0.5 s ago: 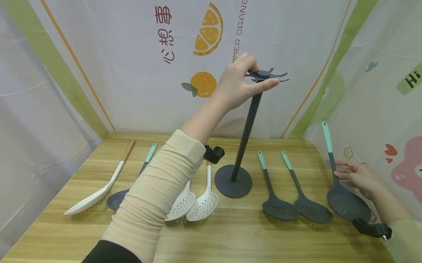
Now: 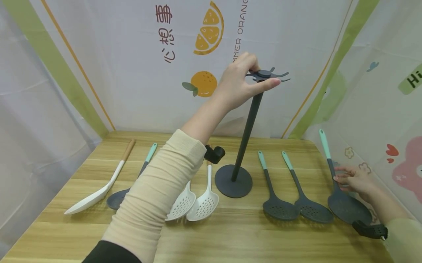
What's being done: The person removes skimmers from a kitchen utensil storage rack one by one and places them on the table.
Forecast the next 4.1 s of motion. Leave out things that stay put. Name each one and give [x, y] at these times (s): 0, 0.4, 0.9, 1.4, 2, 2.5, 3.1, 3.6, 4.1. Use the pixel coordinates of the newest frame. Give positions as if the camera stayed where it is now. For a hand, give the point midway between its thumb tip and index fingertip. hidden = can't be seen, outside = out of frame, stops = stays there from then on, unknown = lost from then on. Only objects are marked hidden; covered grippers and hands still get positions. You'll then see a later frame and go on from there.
dark gray skimmer with mint handle: [338, 191] [337, 194] [336, 196] [334, 197] [332, 196] [330, 196] [330, 196] [331, 196] hidden
left hand: [261, 79] [261, 79] [261, 80] [261, 79] [262, 79] [262, 78] [262, 78] [263, 80] [260, 69]
right hand: [332, 174] [332, 178] [332, 181] [330, 182] [326, 182] [323, 185] stops

